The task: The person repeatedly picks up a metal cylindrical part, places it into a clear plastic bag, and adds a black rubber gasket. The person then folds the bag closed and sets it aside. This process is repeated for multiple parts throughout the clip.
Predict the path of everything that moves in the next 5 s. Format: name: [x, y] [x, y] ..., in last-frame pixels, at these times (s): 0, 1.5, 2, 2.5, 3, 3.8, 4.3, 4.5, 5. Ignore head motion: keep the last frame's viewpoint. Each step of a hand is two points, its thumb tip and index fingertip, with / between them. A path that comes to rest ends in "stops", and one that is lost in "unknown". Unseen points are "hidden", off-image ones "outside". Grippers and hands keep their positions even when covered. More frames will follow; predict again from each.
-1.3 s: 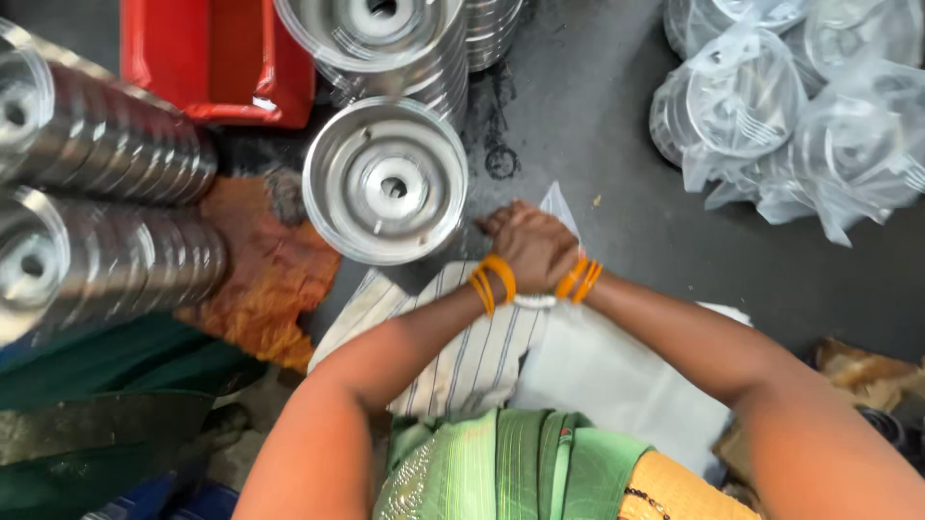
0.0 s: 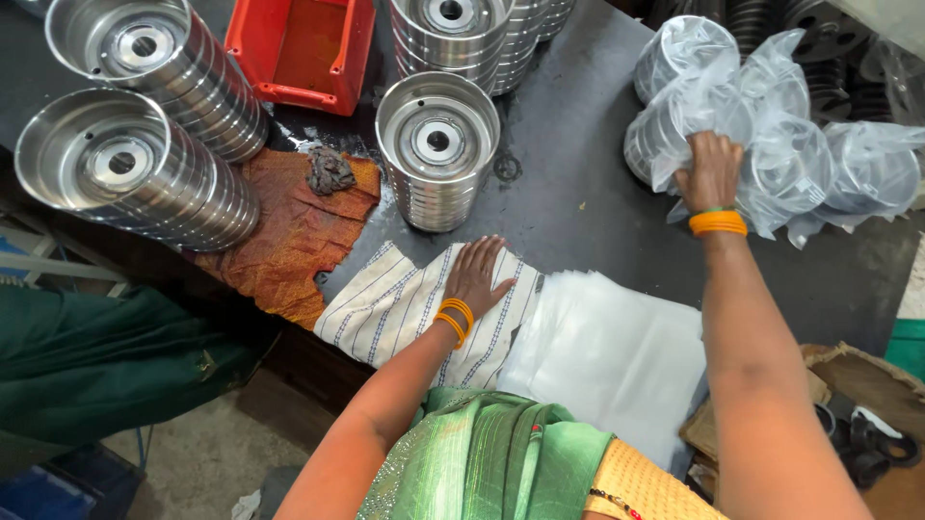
round steel pulley: [438, 127] [438, 127] [438, 127] [422, 152] [593, 315] [582, 277] [536, 272] [554, 273] [563, 268]
clear plastic bag: [607, 354] [599, 292] [537, 233] [533, 263] [552, 269] [569, 251] [532, 259] [568, 275] [563, 259]
left hand: [515, 280]/[500, 235] [581, 313]/[571, 305] [487, 247]/[474, 237] [507, 248]/[493, 233] [578, 276]/[592, 257] [595, 343]/[614, 335] [609, 355]/[621, 350] [566, 249]/[568, 249] [534, 279]/[545, 281]
right hand: [679, 164]/[690, 132] [576, 342]/[587, 331] [565, 245]/[576, 234] [441, 192]/[446, 156] [607, 319]/[618, 306] [611, 317]/[597, 300] [574, 296]/[583, 280] [586, 285]/[589, 275] [578, 275]/[575, 255]

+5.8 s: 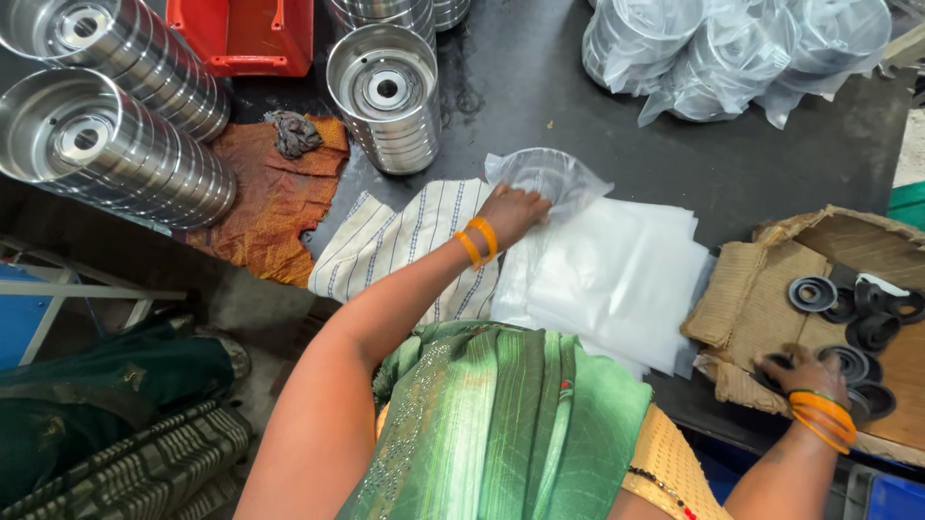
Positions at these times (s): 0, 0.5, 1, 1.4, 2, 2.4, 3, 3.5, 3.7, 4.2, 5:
round steel pulley: [541, 185] [512, 159] [510, 160] [512, 158] [519, 152] [519, 146] [524, 159] [551, 178] [666, 150] [786, 117] [775, 134]
clear plastic bag: [549, 181] [518, 150] [515, 125] [519, 117] [535, 95] [531, 87] [523, 146] [553, 165] [671, 141] [784, 108] [775, 131]
black rubber gasket: [773, 371] [795, 252] [502, 164] [505, 146] hidden hidden [528, 154] [543, 195] [649, 163] hidden hidden
clear plastic bag: hidden hidden hidden hidden hidden hidden [615, 261] [615, 261] [615, 261] [615, 261] [594, 208]
left hand: [540, 215]/[539, 208] [473, 151]/[472, 143] [503, 159]/[499, 127] [517, 172]/[503, 136] [540, 125]/[521, 111] [570, 153]/[550, 145] [522, 214]/[472, 164] [514, 221]/[490, 164] [513, 213]/[491, 165] [514, 209]/[492, 164] [569, 238]/[558, 234]
right hand: [753, 353]/[790, 338] [791, 251]/[794, 243] [505, 183]/[500, 147] [512, 167]/[502, 122] [477, 171]/[469, 156] [478, 188]/[464, 175] [530, 126]/[539, 117] [549, 183]/[576, 165] [661, 167]/[697, 150] [718, 157]/[748, 132] [552, 260]/[572, 258]

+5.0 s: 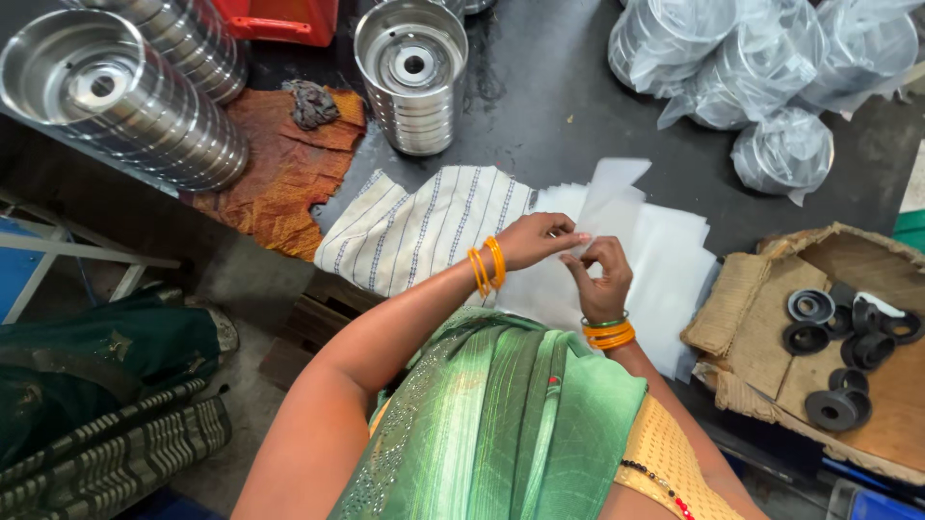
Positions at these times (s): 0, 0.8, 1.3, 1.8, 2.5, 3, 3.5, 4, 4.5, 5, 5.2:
round steel pulley: [410, 51] [410, 51] [427, 88] [595, 243] [570, 191] [548, 159] [548, 181] [545, 174] [528, 157] [528, 159] [524, 163]
clear plastic bag: [607, 209] [511, 163] [519, 211] [551, 182] [565, 180] [571, 151] [552, 170] [552, 169] [533, 147] [537, 119] [533, 119]
black rubber gasket: [811, 306] [811, 306] [811, 306] [811, 306] [811, 306] [811, 306] [811, 306] [811, 306] [815, 240] [525, 150] [522, 157]
left hand: [580, 238]/[568, 234] [503, 166]/[485, 166] [511, 200]/[504, 179] [562, 206]/[567, 177] [602, 262]/[630, 246] [521, 100]/[528, 121] [519, 239]/[529, 220] [531, 217]/[539, 210] [478, 140]/[484, 139] [521, 175]/[511, 136] [525, 181]/[513, 144]
right hand: [562, 258]/[581, 258] [530, 147]/[535, 130] [461, 125]/[466, 88] [607, 257]/[617, 242] [597, 219]/[586, 201] [610, 169]/[608, 169] [536, 210]/[525, 196] [768, 280]/[808, 260] [810, 230]/[820, 226] [527, 137]/[524, 130] [521, 140]/[517, 128]

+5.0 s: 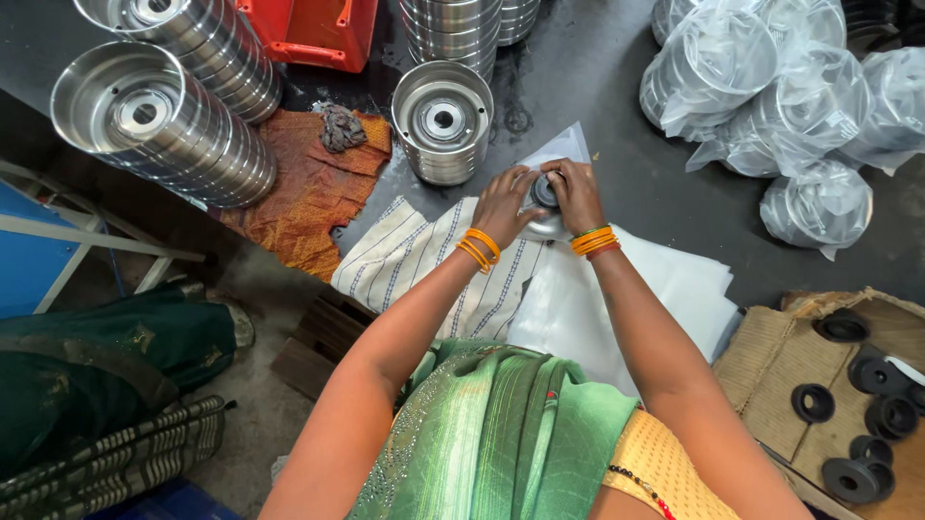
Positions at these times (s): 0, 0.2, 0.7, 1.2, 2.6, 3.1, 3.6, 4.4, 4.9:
round steel pulley: [549, 199] [545, 204] [562, 212] [546, 214] [851, 198] [849, 192] [847, 202] stops
clear plastic bag: [561, 162] [557, 162] [578, 162] [560, 164] [856, 195] [842, 194] [841, 205] stops
round steel pulley: [442, 108] [442, 108] [442, 108] [442, 108] [442, 108] [442, 108] [442, 108] [442, 108] [431, 136]
clear plastic bag: [636, 303] [636, 303] [636, 303] [636, 303] [636, 303] [636, 303] [615, 310] [545, 200] [548, 252]
left hand: [540, 211]/[533, 172] [544, 217]/[535, 180] [579, 192]/[581, 181] [581, 189]/[562, 179] [526, 241]/[519, 204] [527, 236]/[520, 202] [521, 209]/[526, 200] [522, 212]/[496, 197] [540, 239]/[524, 219]
right hand: [549, 175]/[547, 169] [543, 178]/[540, 166] [524, 217]/[509, 201] [501, 232]/[485, 200] [810, 219]/[862, 204] [750, 230]/[786, 209] [611, 315]/[617, 312] [598, 207]/[605, 199] [462, 168]/[462, 145]

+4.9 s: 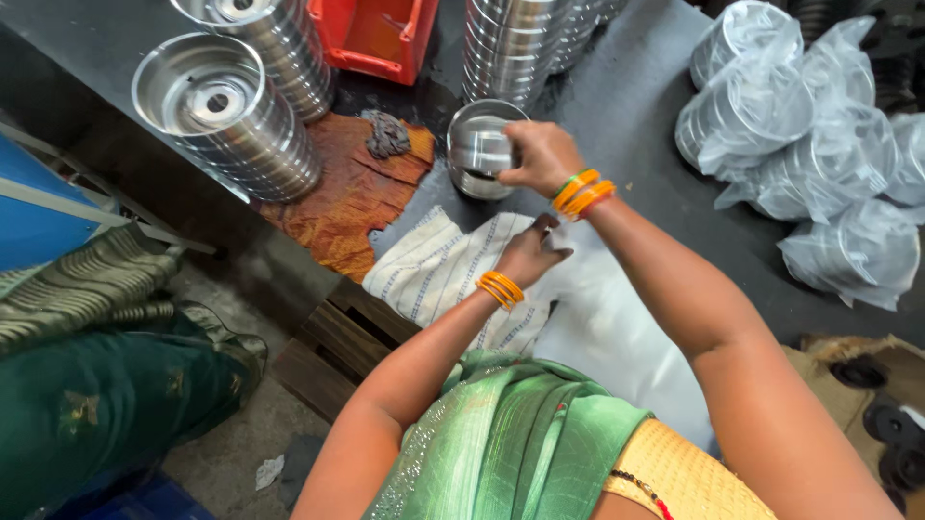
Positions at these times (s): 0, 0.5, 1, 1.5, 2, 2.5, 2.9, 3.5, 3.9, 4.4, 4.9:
round steel pulley: [483, 146] [636, 284] [631, 255] [618, 248] [604, 237] [606, 232] [594, 228] [589, 222] [585, 225] [590, 231] [590, 210]
clear plastic bag: [578, 267] [609, 220] [638, 252] [653, 231] [613, 226] [613, 229] [602, 221] [599, 212] [605, 187] [621, 194] [605, 175]
black rubber gasket: [858, 373] [858, 373] [858, 373] [858, 373] [858, 373] [858, 373] [871, 389] [668, 262] [580, 217] hidden hidden
left hand: [570, 255]/[554, 235] [600, 236]/[608, 227] [668, 327]/[685, 318] [622, 161]/[614, 177] [565, 263]/[572, 250] [568, 266]/[579, 264] [561, 202]/[565, 194] [551, 225]/[543, 187] [574, 245]/[569, 198] [569, 233]/[560, 207] [614, 266]/[608, 239]
right hand: [507, 179]/[510, 157] [636, 296]/[652, 286] [650, 287]/[632, 270] [647, 264]/[654, 260] [578, 241]/[583, 228] [889, 371]/[910, 378] [841, 361]/[918, 382] [660, 249]/[673, 238] [579, 205]/[584, 198] [546, 222]/[542, 208] [534, 259]/[521, 238]

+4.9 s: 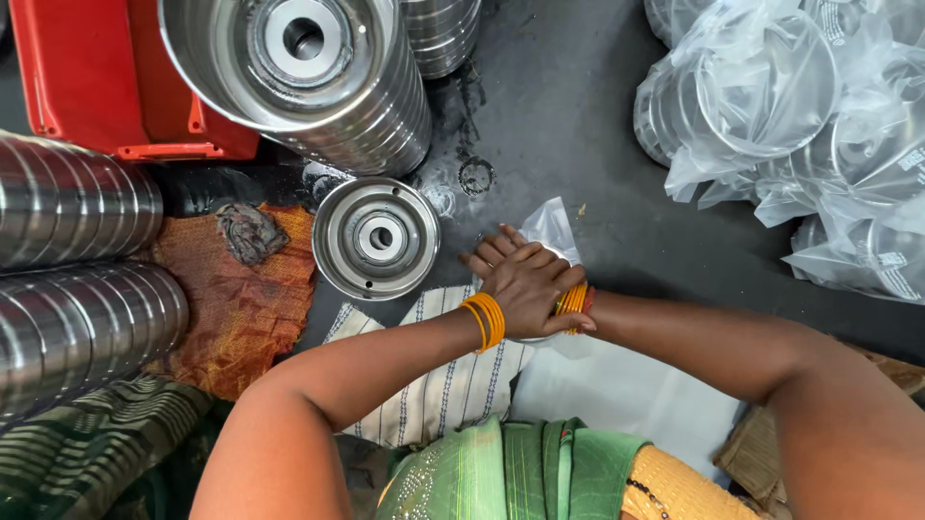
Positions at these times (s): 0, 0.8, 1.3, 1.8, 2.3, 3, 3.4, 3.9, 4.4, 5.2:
round steel pulley: [538, 296] [557, 312] outside outside outside stops
clear plastic bag: [549, 234] [566, 299] outside outside outside stops
round steel pulley: [376, 238] [376, 238] [376, 238] [376, 238] [376, 238] [376, 238] [376, 238] [409, 271] outside [616, 471]
clear plastic bag: [629, 387] [629, 387] [629, 387] [629, 387] [650, 391] [609, 398] [487, 415] [239, 495] [548, 409] [531, 380]
left hand: [587, 327]/[577, 273] [534, 313]/[494, 256] [527, 316]/[503, 266] [529, 313]/[508, 266] [527, 306]/[521, 273] [595, 374]/[587, 351] [478, 373]/[443, 362] [256, 472]/[234, 478] [562, 374]/[559, 349] [634, 385]/[648, 359]
right hand: [499, 294]/[478, 271] [568, 253]/[592, 234] [863, 273]/[921, 255] [863, 240]/outside [619, 384]/[631, 381] [610, 404]/[623, 392] [612, 323]/[609, 321] [458, 283]/[448, 267] [735, 499]/[765, 476] [636, 442]/[633, 392]

